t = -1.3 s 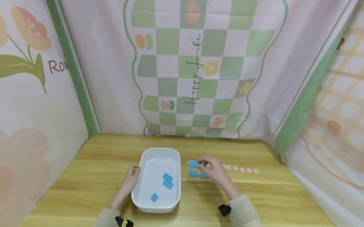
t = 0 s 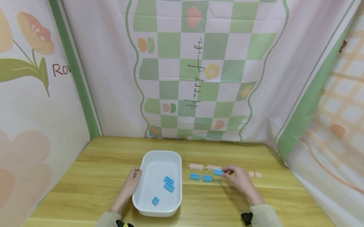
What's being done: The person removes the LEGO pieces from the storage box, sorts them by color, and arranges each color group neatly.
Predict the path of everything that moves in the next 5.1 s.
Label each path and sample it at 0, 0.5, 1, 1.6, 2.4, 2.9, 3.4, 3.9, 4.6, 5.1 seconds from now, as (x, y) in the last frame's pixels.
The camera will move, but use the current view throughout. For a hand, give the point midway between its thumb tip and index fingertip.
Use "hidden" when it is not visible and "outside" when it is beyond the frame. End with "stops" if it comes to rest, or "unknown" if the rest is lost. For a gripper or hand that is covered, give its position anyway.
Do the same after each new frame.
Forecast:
long blue LEGO brick: (219, 172) (221, 175) (221, 178) stops
right hand: (229, 172) (231, 175) (231, 178) (230, 180) (232, 174) (223, 167) (206, 166) (190, 168) (177, 173) (175, 175)

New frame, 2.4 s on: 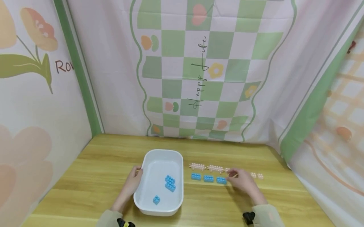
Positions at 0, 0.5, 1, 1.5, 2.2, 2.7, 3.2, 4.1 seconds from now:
right hand: (234, 175) (225, 167) (207, 167) (192, 168) (179, 172) (176, 175) (177, 178) (174, 180)

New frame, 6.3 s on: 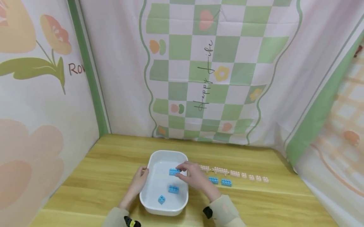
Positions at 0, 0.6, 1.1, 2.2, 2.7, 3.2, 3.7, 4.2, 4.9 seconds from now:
long blue LEGO brick: (175, 172) (190, 169) (206, 169) (238, 177) (241, 181) (241, 184) stops
right hand: (183, 172) (198, 171) (214, 171) (246, 179) (249, 182) (249, 183) (250, 185) (249, 185) (253, 180)

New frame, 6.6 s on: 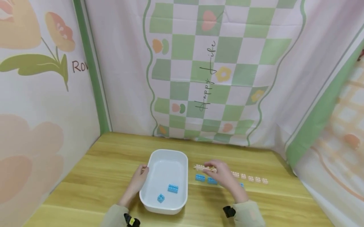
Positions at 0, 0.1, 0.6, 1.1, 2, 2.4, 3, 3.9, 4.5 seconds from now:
right hand: (210, 168) (208, 167) (195, 170) (186, 175) (178, 185) (178, 187) (179, 189) (179, 189) (178, 185)

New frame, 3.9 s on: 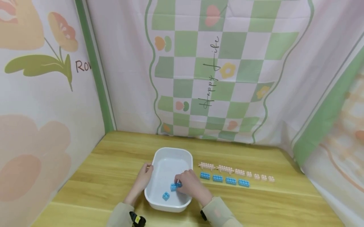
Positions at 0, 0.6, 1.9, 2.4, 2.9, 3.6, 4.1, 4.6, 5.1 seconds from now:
long blue LEGO brick: (176, 186) (174, 184) (177, 174) (191, 169) (206, 167) (229, 167) (245, 169) (255, 174) (257, 177)
right hand: (184, 187) (183, 183) (186, 175) (200, 170) (215, 169) (239, 167) (256, 170) (266, 176) (267, 180)

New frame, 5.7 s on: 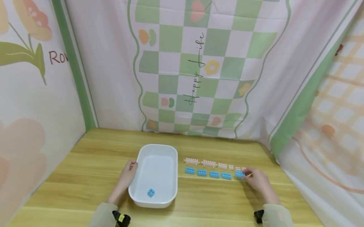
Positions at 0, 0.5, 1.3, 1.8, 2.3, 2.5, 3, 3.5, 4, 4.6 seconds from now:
right hand: (250, 175) (249, 177) (248, 178) (249, 176) (247, 167) (240, 163) (221, 156) (199, 156) (180, 162) (162, 179)

